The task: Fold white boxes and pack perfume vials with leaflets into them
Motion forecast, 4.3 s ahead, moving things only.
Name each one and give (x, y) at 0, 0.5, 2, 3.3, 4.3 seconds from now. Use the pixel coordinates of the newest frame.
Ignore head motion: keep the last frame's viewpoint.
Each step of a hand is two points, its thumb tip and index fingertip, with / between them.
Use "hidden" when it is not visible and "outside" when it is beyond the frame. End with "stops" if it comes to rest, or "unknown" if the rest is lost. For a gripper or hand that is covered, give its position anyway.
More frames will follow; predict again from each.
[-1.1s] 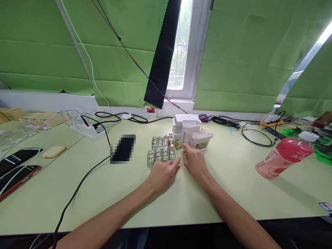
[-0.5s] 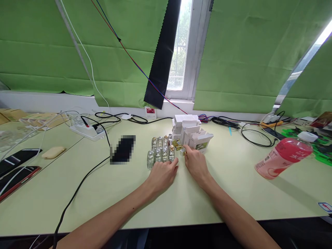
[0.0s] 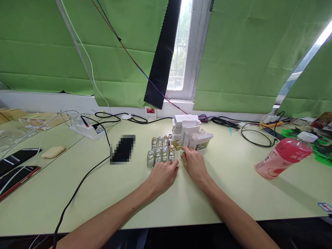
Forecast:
small gold vial cap: (183, 154) (180, 151) (170, 146) (173, 146) (174, 146)
right hand: (184, 155)/(182, 152) (180, 152)/(178, 152) (171, 146)/(165, 146) (174, 147)/(168, 143) (173, 148)/(168, 141)

